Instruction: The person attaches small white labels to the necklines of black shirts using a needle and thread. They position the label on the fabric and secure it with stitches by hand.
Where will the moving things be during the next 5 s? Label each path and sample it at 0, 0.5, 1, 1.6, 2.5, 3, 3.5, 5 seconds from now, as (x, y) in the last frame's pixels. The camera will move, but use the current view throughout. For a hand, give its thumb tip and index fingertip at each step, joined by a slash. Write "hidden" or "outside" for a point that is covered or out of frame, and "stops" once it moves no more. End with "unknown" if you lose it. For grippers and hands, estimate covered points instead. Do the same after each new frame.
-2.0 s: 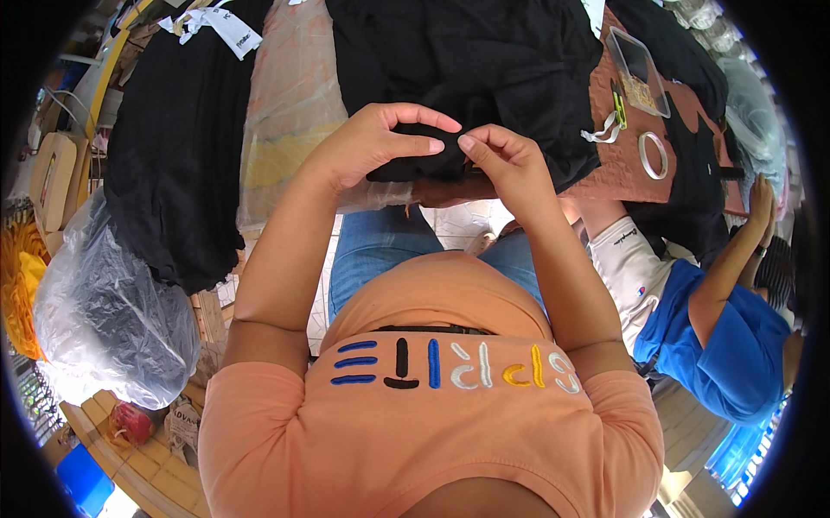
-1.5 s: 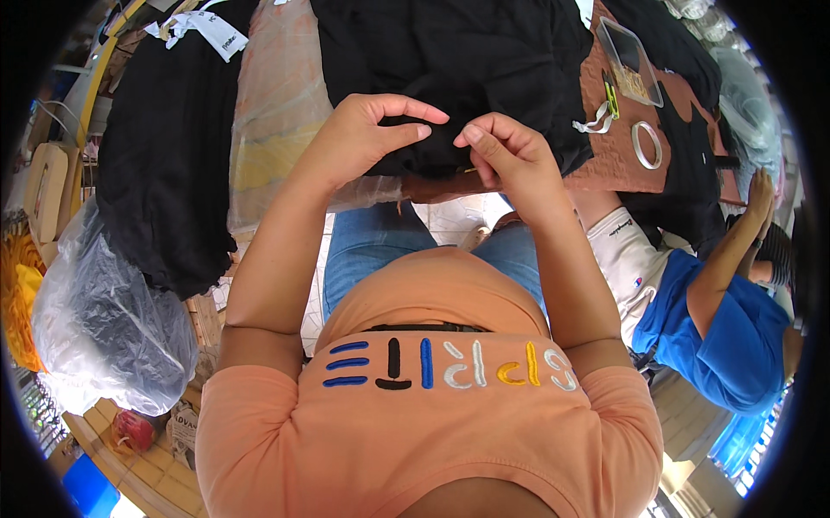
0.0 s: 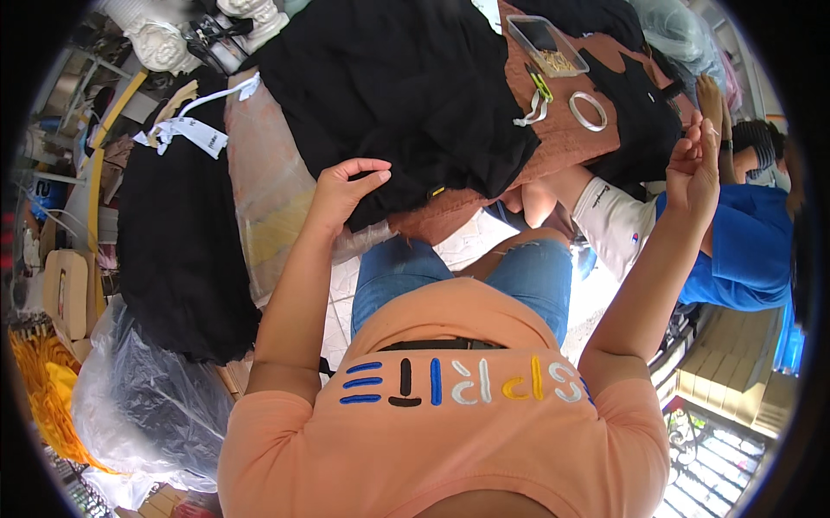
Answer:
black shirt: (396, 97) (404, 94) (407, 116) (401, 128) (403, 130) (406, 138) (408, 140) (401, 121)
sewing needle with black thread: (691, 129) (673, 109) (650, 108) (421, 189) stops
left hand: (387, 176)/(386, 169) (375, 162)/(376, 151) (406, 190)/(408, 169) (405, 193)/(408, 174) (409, 190)/(412, 175) (412, 191)/(415, 175) (412, 197)/(417, 177) (416, 193)/(417, 166)
right hand: (708, 131)/(703, 119) (680, 110)/(674, 100) (643, 120)/(642, 115) (431, 207)/(421, 190) (435, 206)/(423, 195) (432, 203)/(424, 195) (434, 199)/(426, 192) (439, 184)/(437, 179)

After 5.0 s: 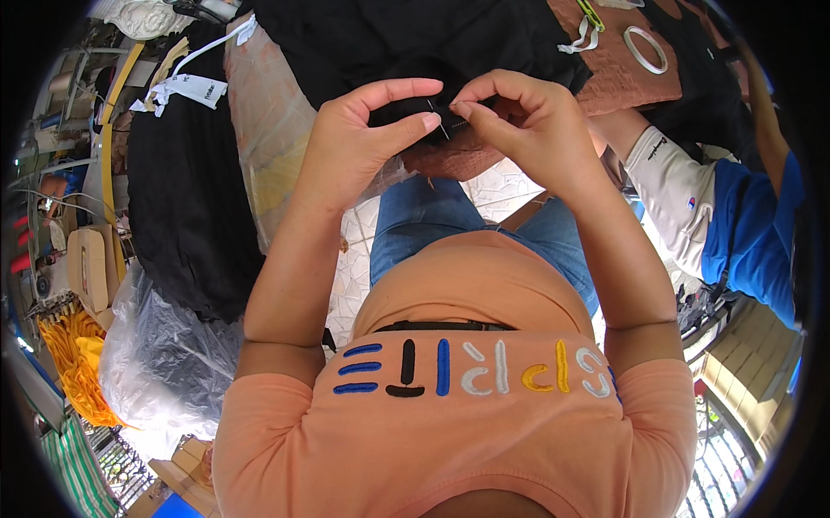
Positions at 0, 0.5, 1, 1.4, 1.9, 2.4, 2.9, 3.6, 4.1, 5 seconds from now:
black shirt: (412, 39) (402, 36) (403, 33) (401, 33) (415, 62) (415, 62) (415, 62) (398, 27) (422, 35) (417, 26)
sewing needle with black thread: (438, 119) (447, 132) (441, 128) (436, 131) (365, 75) (414, 96) (423, 100) (443, 100) hidden hidden
left hand: (433, 124)/(435, 91) (443, 133)/(440, 87) (439, 127)/(427, 77) (430, 123)/(416, 74) (350, 70)/(348, 43) (399, 85)/(399, 55) (427, 104)/(427, 71) (445, 114)/(434, 68) (445, 123)/(440, 84) (433, 118)/(435, 109)
right hand: (463, 113)/(461, 108) (455, 97)/(455, 88) (463, 100)/(464, 90) (436, 113)/(439, 102) (490, 158)/(490, 142) (465, 164)/(477, 125) (447, 131)/(471, 109) (447, 86)/(449, 78) outside outside/(619, 10)

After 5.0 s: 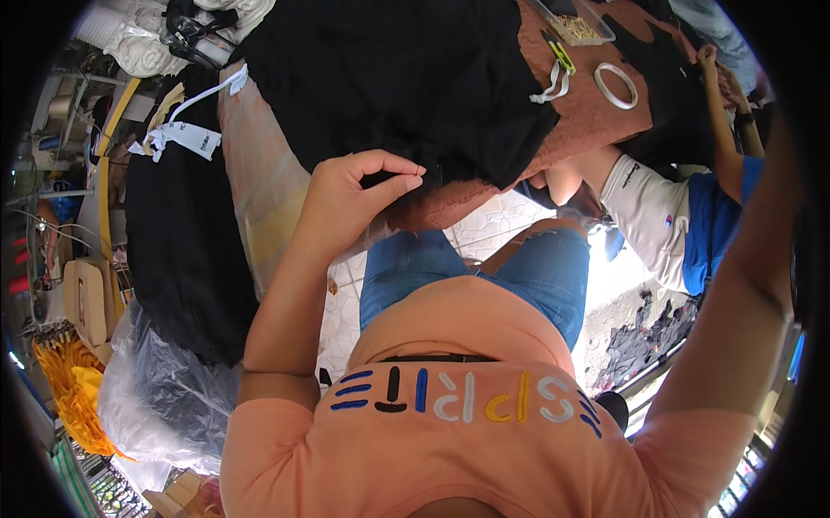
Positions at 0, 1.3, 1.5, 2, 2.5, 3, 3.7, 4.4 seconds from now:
black shirt: (396, 84) (384, 68) stops
yellow-green thread snips: (560, 54) (450, 142) (443, 142) (436, 147) (512, 90) (558, 59) stops
left hand: (412, 182)/(414, 173) (390, 132)/(400, 129) (389, 134)/(401, 131) (393, 136)/(405, 135) (342, 143)/(338, 138) (174, 199)/(184, 179) (371, 164)/(369, 115) (404, 157)/(416, 152)
right hand: (590, 75)/(576, 82) (440, 160)/(449, 148) (436, 162)/(445, 147) (431, 159)/(440, 151) (486, 60)/(496, 25) (555, 95)/(548, 98) (664, 58)/(656, 52) (473, 170)/(469, 151)

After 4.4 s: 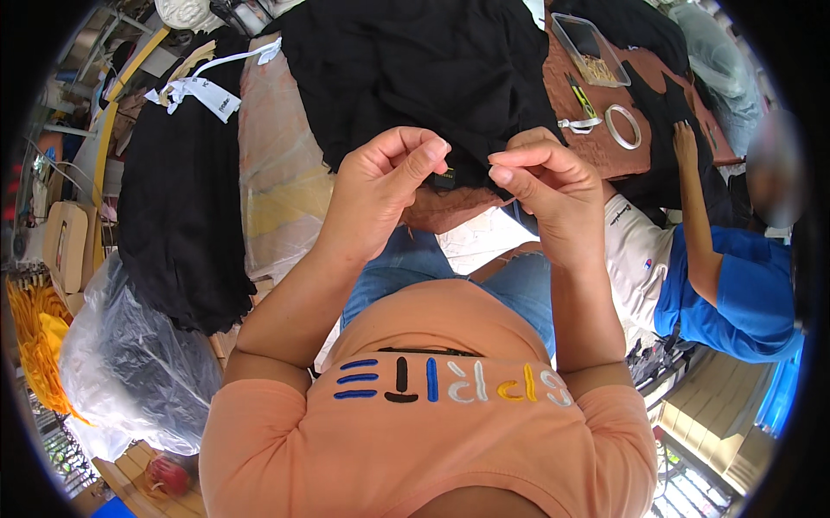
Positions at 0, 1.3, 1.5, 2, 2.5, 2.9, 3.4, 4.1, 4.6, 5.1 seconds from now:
sewing needle with black thread: (494, 166) (463, 162) (471, 148) (472, 156) (477, 154) (471, 152) (459, 136) (458, 158) (530, 130) (618, 177)
left hand: (435, 151)/(444, 150) (455, 162)/(449, 150) (461, 167)/(454, 156) (461, 171)/(460, 158) (462, 167)/(462, 152) (446, 141)/(445, 135) (460, 152)/(457, 145) (447, 144)/(463, 138) (484, 179)/(493, 175) (365, 162)/(396, 162)
right hand: (494, 177)/(496, 158) (483, 176)/(474, 161) (490, 169)/(483, 153) (478, 177)/(476, 158) (474, 170)/(475, 157) (485, 164)/(484, 154) (479, 135)/(484, 129) (463, 178)/(472, 128) (522, 150)/(508, 149) (632, 178)/(628, 171)

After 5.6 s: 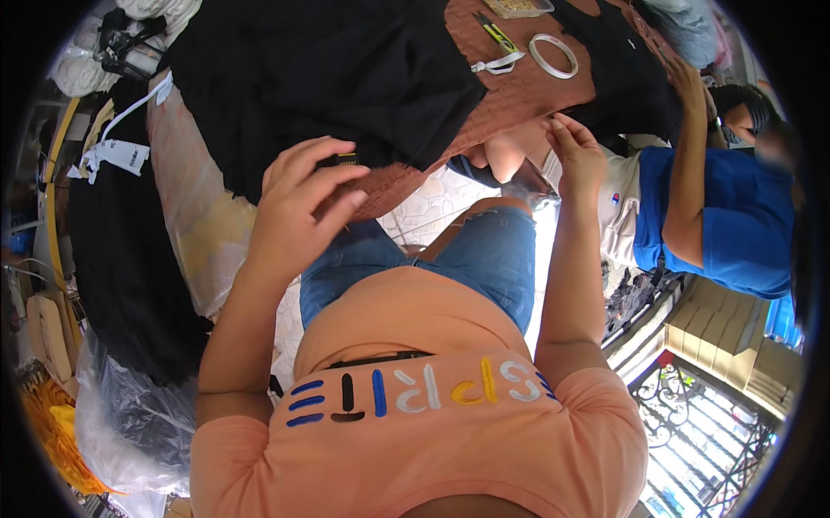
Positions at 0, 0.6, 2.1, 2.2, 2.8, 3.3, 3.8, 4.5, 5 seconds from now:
black shirt: (324, 84) (335, 83) (152, 101) (149, 105) (272, 84) (241, 46) (220, 74) (215, 42) (244, 113)
left hand: (350, 202)/(355, 176) (321, 182)/(326, 170) unknown
right hand: (557, 124)/(556, 117) (547, 126)/(546, 121) (230, 281)/(226, 256) (235, 323)/(228, 301) (354, 102)/(351, 85) (286, 96)/(278, 79) (303, 23)/(275, 13) unknown

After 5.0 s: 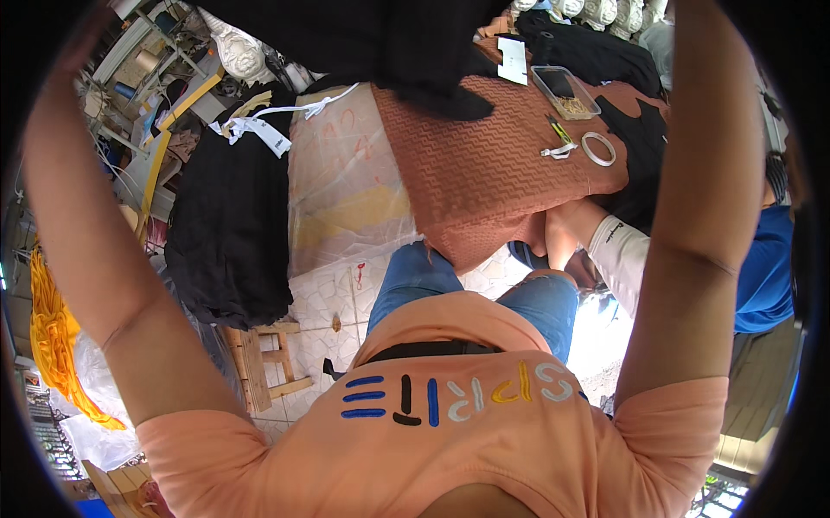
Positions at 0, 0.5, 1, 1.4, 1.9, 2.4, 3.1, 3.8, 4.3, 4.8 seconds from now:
black shirt: (389, 135) (413, 202) (421, 204) (421, 193) (421, 195) (420, 199) (439, 197) (442, 193) (439, 192) (425, 210)

